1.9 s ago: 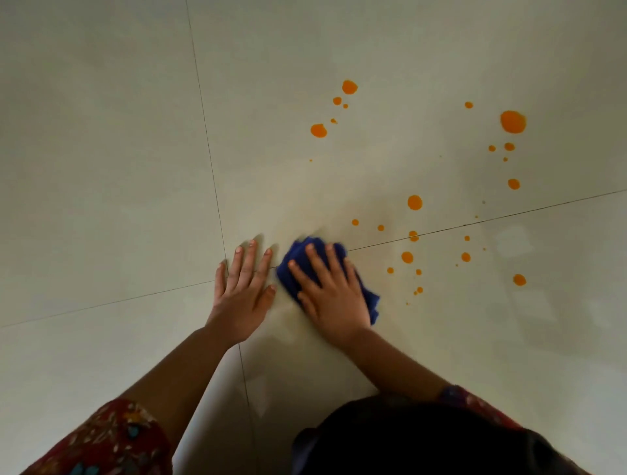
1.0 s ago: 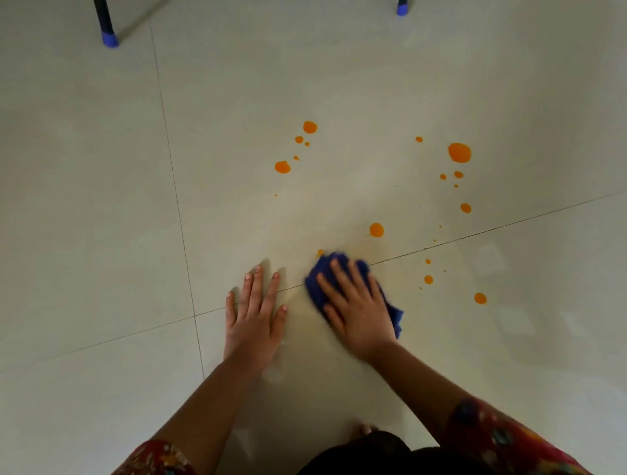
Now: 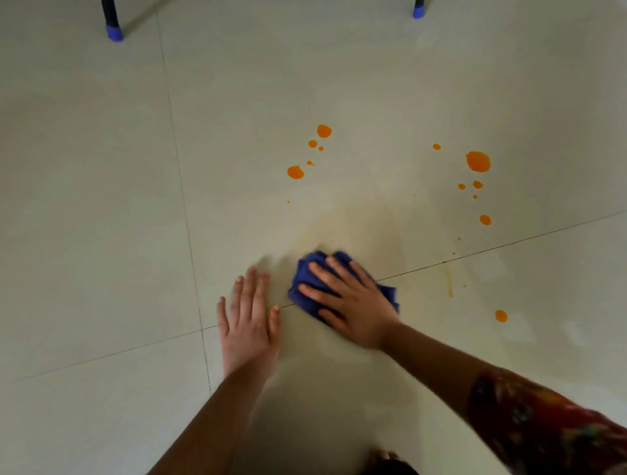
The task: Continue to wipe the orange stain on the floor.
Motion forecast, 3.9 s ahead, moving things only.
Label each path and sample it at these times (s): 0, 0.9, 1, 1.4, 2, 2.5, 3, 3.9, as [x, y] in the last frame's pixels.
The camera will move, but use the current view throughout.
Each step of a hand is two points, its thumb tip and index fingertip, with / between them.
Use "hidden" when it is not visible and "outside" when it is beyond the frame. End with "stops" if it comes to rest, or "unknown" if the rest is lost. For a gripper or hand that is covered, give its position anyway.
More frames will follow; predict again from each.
blue cloth rag: [335, 286] [328, 224] [354, 214] [407, 269] [430, 321] [486, 346] [518, 304] [465, 265]
left hand: [271, 306]/[259, 274] [266, 304]/[254, 268] [269, 306]/[254, 268] [272, 300]/[257, 268] [370, 304]/[354, 276] [378, 296]/[371, 260] [392, 280]/[383, 245] [387, 253]/[379, 242]
right hand: [320, 308]/[303, 283] [309, 232]/[305, 209] [335, 210]/[338, 187] [388, 268]/[389, 239] [408, 315]/[410, 282] [458, 346]/[461, 314] [498, 311]/[493, 279] [447, 279]/[438, 250]

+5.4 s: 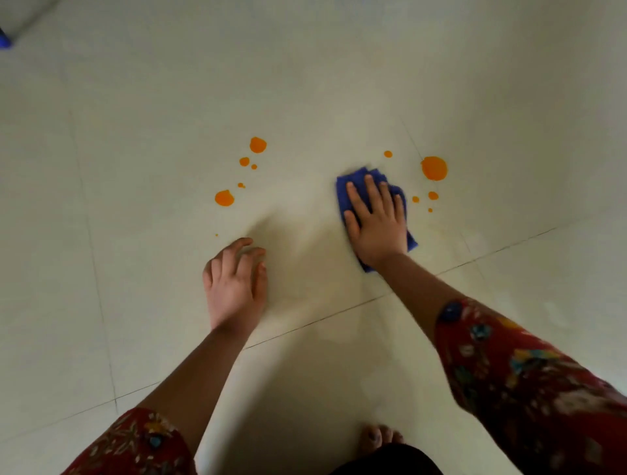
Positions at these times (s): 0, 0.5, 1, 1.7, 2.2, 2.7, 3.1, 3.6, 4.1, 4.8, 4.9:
blue cloth rag: [372, 211] [314, 211] [244, 255] [212, 192] [219, 158] [235, 155] [247, 200] [220, 251] [170, 257] [102, 262] [94, 219]
left hand: [259, 265]/[260, 254] [163, 224]/[156, 204] [153, 217]/[148, 193] [145, 216]/[148, 191] [153, 218]/[149, 193] [164, 224]/[163, 193] [168, 219]/[168, 189] [177, 297]/[160, 249] [86, 295]/[60, 268] [86, 314]/[73, 286] [87, 315]/[70, 286]
right hand: [348, 215]/[353, 188] [295, 222]/[287, 195] [236, 278]/[215, 252] [201, 200]/[194, 179] [205, 164]/[207, 146] [219, 161]/[221, 141] [225, 208]/[222, 183] [205, 272]/[186, 250] [157, 276]/[144, 256] [105, 289]/[74, 267] [96, 238]/[73, 217]

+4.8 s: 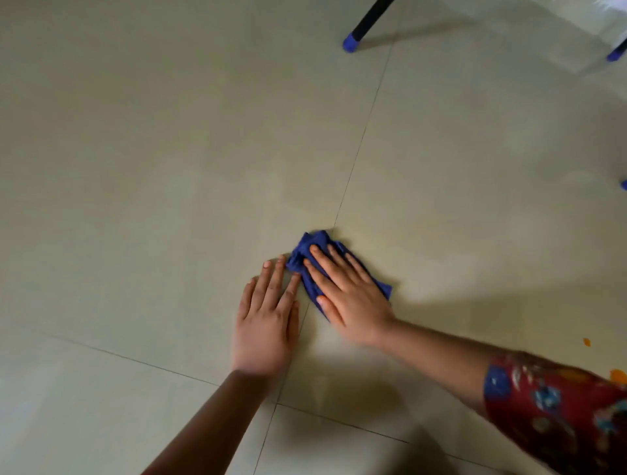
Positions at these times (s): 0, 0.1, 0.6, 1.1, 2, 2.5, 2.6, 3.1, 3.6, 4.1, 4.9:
blue cloth rag: [330, 272] [340, 229] [434, 193] [461, 216] [456, 266] [478, 341] [521, 380] [585, 410] [616, 436] outside [603, 404]
left hand: [290, 304]/[292, 272] [289, 305]/[292, 270] [372, 263]/[356, 217] [388, 274]/[378, 235] [389, 276]/[382, 236] [397, 270]/[381, 238] [433, 285]/[417, 251] [508, 359]/[508, 313] [515, 367]/[508, 313] [515, 368]/[503, 314] [519, 373]/[507, 315]
right hand: [317, 295]/[306, 259] [332, 245]/[323, 214] [421, 190]/[420, 168] [443, 221]/[442, 196] [443, 278]/[438, 250] [465, 354]/[460, 320] [504, 397]/[497, 362] [566, 409]/[571, 377] [596, 425]/[607, 397] [608, 390]/[621, 367] [585, 408]/[585, 376]

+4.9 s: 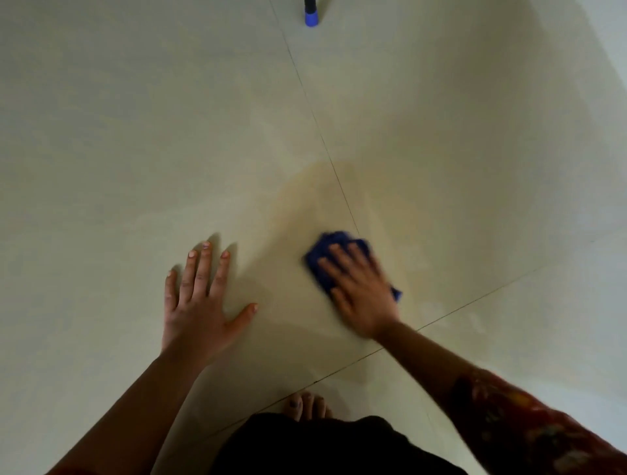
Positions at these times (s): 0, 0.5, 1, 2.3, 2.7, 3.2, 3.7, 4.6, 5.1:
blue cloth rag: [346, 271] [339, 276] [406, 271] [337, 226] [383, 200] [296, 148] [223, 142] [336, 228] [299, 174]
left hand: [254, 304]/[221, 253] [253, 304]/[222, 253] [290, 243]/[273, 194] [255, 241]/[232, 200] [255, 241]/[232, 199] [253, 244]/[230, 204] [254, 244]/[231, 206] [244, 292]/[219, 249] [136, 313]/[90, 274]
right hand: [334, 286]/[325, 256] [327, 294]/[319, 263] [388, 272]/[396, 245] [351, 200]/[358, 192] [383, 187]/[397, 171] [288, 138]/[293, 115] [209, 144]/[214, 115] [323, 223]/[348, 205] [276, 169]/[300, 149]

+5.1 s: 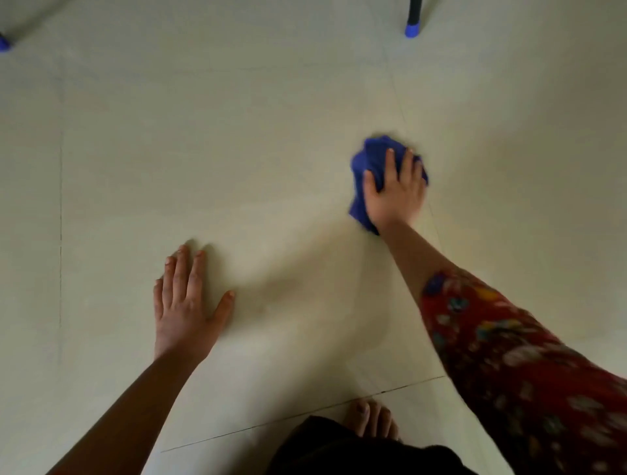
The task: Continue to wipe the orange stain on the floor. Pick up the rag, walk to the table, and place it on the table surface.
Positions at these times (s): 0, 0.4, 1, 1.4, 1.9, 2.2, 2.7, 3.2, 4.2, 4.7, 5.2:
blue cloth rag: [386, 181] [348, 207] [260, 166] [164, 332] [218, 356] [341, 207] [192, 376] [144, 264] hidden hidden hidden
left hand: [231, 292]/[198, 252] [232, 288]/[200, 255] [122, 301]/[86, 282] [63, 347]/[24, 339] [134, 332]/[115, 311] [174, 345]/[160, 319] [105, 368]/[105, 346] outside unknown
right hand: [366, 174]/[389, 157] [330, 206]/[342, 178] [239, 166]/[249, 142] [158, 349]/[128, 329] [212, 368]/[186, 341] [324, 206]/[330, 182] [184, 362]/[163, 356] [121, 205]/[156, 227] unknown

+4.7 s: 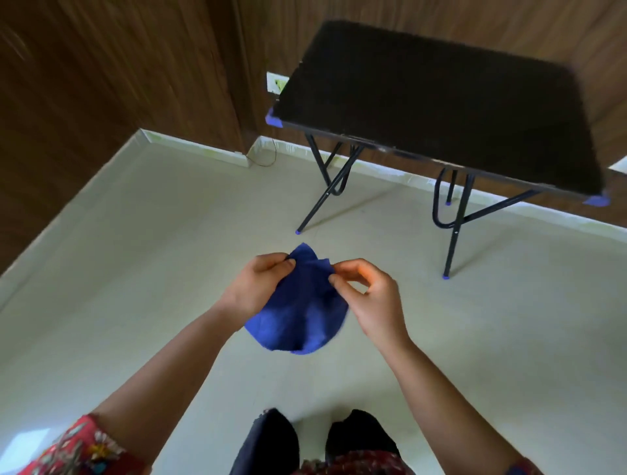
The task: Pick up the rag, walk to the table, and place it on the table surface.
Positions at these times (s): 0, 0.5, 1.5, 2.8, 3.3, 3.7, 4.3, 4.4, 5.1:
blue cloth rag: [300, 306] [300, 277] [356, 270] [367, 204] [408, 192] [443, 160] [429, 156] [418, 161] [404, 142]
left hand: [292, 263]/[289, 283] [309, 202]/[328, 203] [361, 224]/[365, 225] [315, 148]/[318, 150] [385, 147]/[377, 129] [402, 149]/[398, 138] [402, 118]/[399, 124] [399, 133]/[387, 138] [393, 107]/[407, 124]
right hand: [333, 280]/[333, 274] [349, 222]/[344, 217] [378, 120]/[352, 132] [440, 189]/[441, 179] [456, 166]/[471, 153] [483, 148]/[486, 119] [484, 135]/[474, 134] [460, 157]/[457, 150] [447, 107]/[430, 108]

